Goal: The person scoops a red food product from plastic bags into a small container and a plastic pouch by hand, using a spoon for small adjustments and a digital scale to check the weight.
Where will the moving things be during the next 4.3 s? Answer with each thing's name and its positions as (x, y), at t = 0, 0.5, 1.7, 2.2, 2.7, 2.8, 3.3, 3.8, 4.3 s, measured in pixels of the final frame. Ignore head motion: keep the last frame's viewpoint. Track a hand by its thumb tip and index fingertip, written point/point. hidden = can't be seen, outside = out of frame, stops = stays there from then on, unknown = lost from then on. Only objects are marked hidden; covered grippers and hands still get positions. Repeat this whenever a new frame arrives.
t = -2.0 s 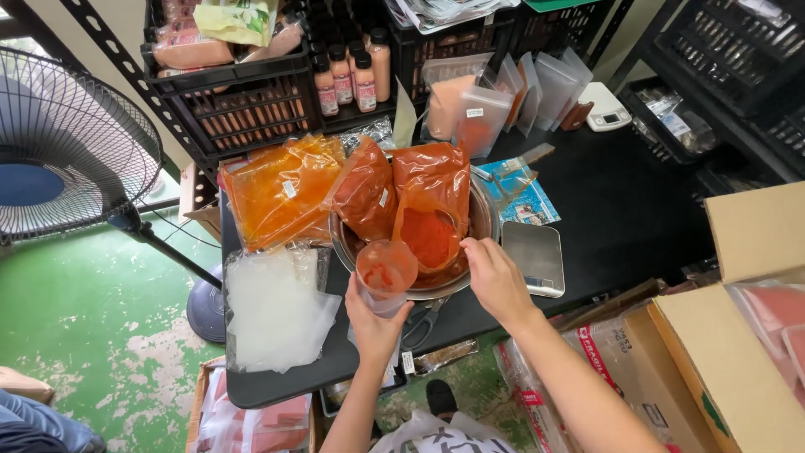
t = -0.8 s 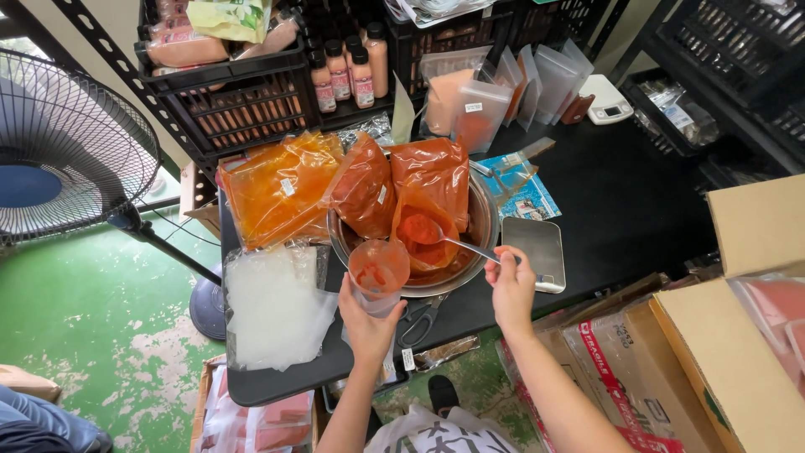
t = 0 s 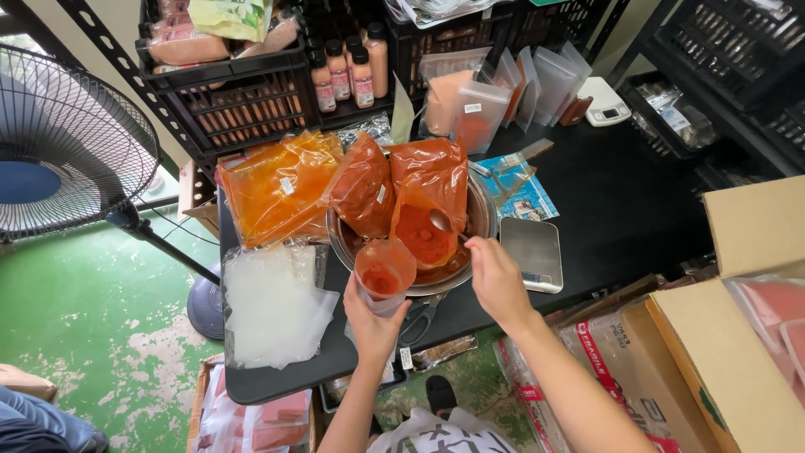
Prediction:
right hand: (471, 248)/(463, 245) (464, 233)/(471, 232) (452, 211)/(458, 219) (424, 236)/(425, 238) (474, 220)/(480, 226) (469, 211)/(475, 217) (471, 201)/(476, 206) (461, 206)/(467, 209) (432, 240)/(431, 241)

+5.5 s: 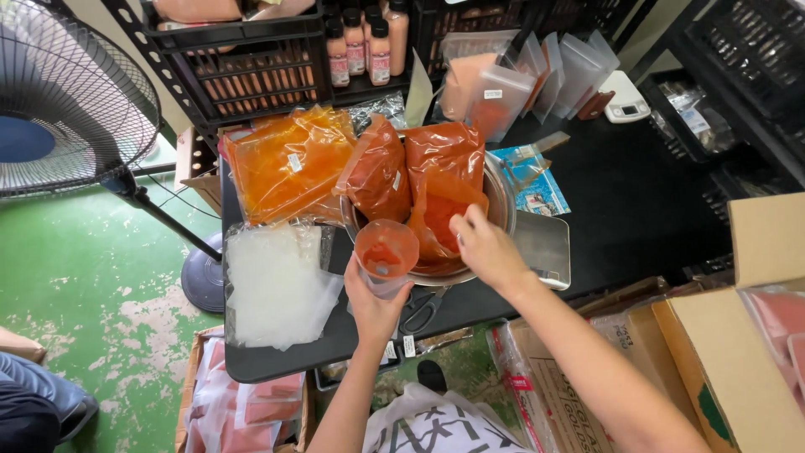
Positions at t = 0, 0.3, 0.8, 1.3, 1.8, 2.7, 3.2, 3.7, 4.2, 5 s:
metal spoon: hidden (451, 215) (476, 218) (477, 207) (470, 252) (443, 266) (408, 304) (465, 234) (454, 235) (473, 218)
clear plastic pouch with funnel: (385, 258) (381, 261) (384, 257) (388, 256) (384, 261) (398, 262) (381, 283) stops
left hand: (411, 284)/(354, 250) (407, 286)/(350, 254) (410, 283)/(354, 249) (415, 282)/(357, 247) (410, 287)/(355, 251) (420, 286)/(368, 251) (406, 297)/(345, 275) (404, 298)/(345, 272) stops
right hand: (459, 234)/(459, 235) (462, 210)/(460, 222) (494, 201)/(499, 209) (484, 218)/(487, 229) (483, 255)/(490, 276) (465, 285)/(484, 309) (435, 327)/(444, 333) (497, 253)/(510, 281) (465, 237)/(473, 255) (492, 219)/(499, 231)

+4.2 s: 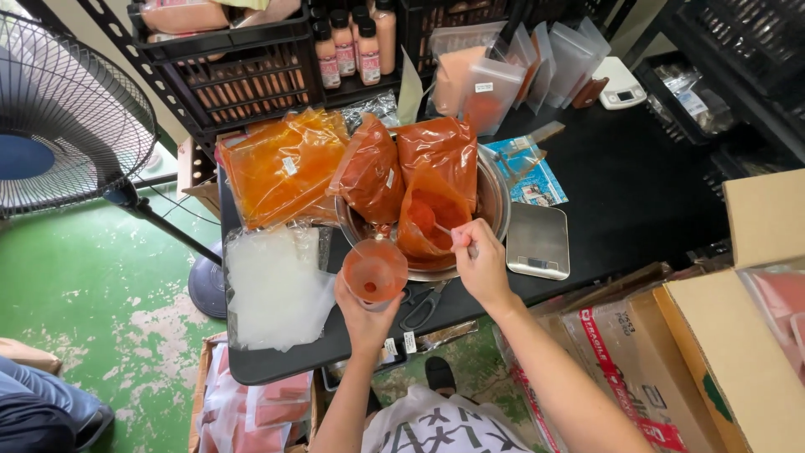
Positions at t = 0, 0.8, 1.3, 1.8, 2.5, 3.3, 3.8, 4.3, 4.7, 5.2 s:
metal spoon: (444, 230) (464, 213) (461, 221) (459, 229) (474, 213) (484, 224) (444, 223) (455, 246) (481, 237) (481, 230)
clear plastic pouch with funnel: (374, 274) (373, 277) (372, 276) (369, 278) (375, 275) (377, 270) (377, 269) (378, 263) (387, 259) (398, 255)
left hand: (401, 294)/(342, 266) (401, 295)/(343, 267) (401, 294)/(340, 269) (399, 298)/(340, 270) (401, 293)/(343, 266) (403, 291)/(345, 263) (402, 290)/(344, 261) (403, 289)/(345, 256) (405, 288)/(357, 249) (414, 284)/(372, 239)
right hand: (456, 231)/(464, 249) (483, 212)/(489, 224) (453, 252)/(456, 261) (487, 227)/(495, 237) (484, 202)/(491, 209) (504, 197)/(512, 198) (458, 223)/(462, 229) (473, 245)/(481, 262) (513, 242)/(528, 254) (516, 230)/(534, 243)

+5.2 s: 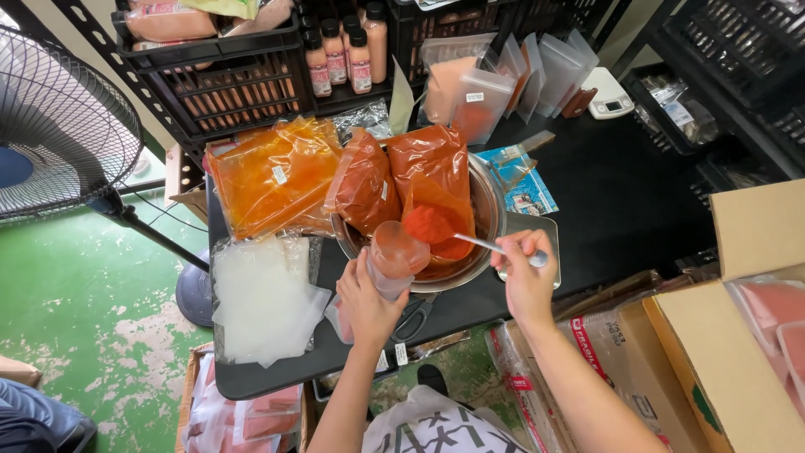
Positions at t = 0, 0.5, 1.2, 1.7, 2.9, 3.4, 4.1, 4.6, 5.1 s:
metal spoon: (473, 240) (402, 296) (469, 231) (469, 236) (457, 250) (457, 246) (486, 237) (424, 274) (407, 296)
clear plastic pouch with funnel: (390, 264) (376, 276) (374, 276) (371, 279) (369, 275) (368, 277) (379, 275) stops
left hand: (406, 293)/(363, 249) (400, 298)/(340, 267) (396, 302)/(339, 270) (395, 301)/(340, 269) (395, 298)/(339, 267) (394, 301)/(340, 268) (401, 301)/(347, 264) (402, 304)/(344, 264) (398, 305)/(342, 267)
right hand: (508, 240)/(526, 254) (412, 312)/(426, 330) (485, 238)/(489, 262) (480, 230)/(485, 243) (472, 249)/(480, 267) (477, 246)/(485, 263) (521, 242)/(538, 256) (445, 290)/(461, 316) (421, 312)/(439, 330)

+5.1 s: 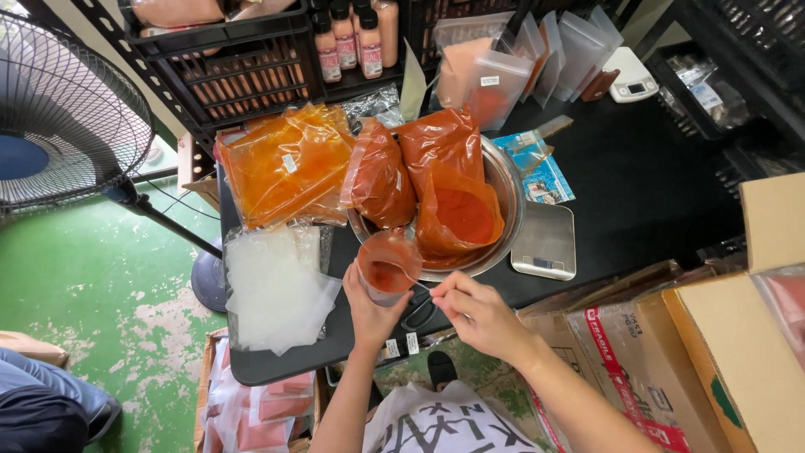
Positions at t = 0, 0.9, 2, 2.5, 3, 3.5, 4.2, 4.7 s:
metal spoon: (419, 284) (467, 232) (480, 228) (474, 224) (474, 215) (473, 213) (483, 218) (474, 232)
clear plastic pouch with funnel: (387, 268) (382, 269) (355, 267) stops
left hand: (410, 293)/(353, 255) (410, 294)/(350, 257) (403, 278)/(325, 262) (434, 242)/(424, 210) (438, 235)/(435, 223) (432, 236)/(433, 224) (425, 235)/(433, 217) (449, 244)/(445, 221)
right hand: (434, 300)/(452, 319) (479, 227)/(486, 243) (506, 225)/(516, 237) (500, 210)/(505, 206) (503, 195)/(507, 193) (499, 197)/(503, 196) (509, 205)/(510, 205) (494, 210)/(481, 232)

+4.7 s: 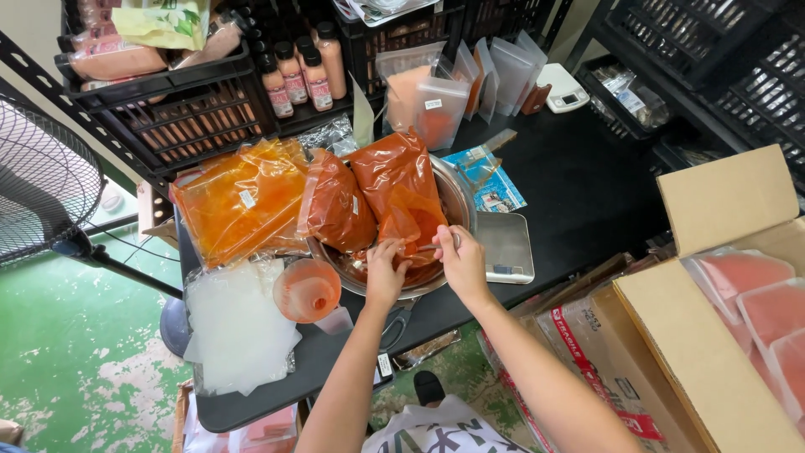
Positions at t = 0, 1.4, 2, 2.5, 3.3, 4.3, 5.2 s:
metal spoon: (426, 248) (426, 250) (447, 247) (462, 239) (374, 308) (551, 265) (594, 190)
clear plastic pouch with funnel: (311, 294) (311, 294) (311, 294) (347, 283) (340, 289) (488, 253) (550, 190)
left hand: (410, 262)/(404, 240) (382, 239)/(371, 235) (359, 322)/(278, 319) (374, 306)/(309, 277) (370, 306)/(305, 285) (495, 292)/(462, 234) (552, 206)/(527, 136)
right hand: (442, 225)/(433, 248) (445, 245)/(434, 256) (492, 247)/(476, 254) (511, 239)/(495, 245) (396, 326)/(387, 320) (583, 269)/(566, 274) (625, 190)/(605, 196)

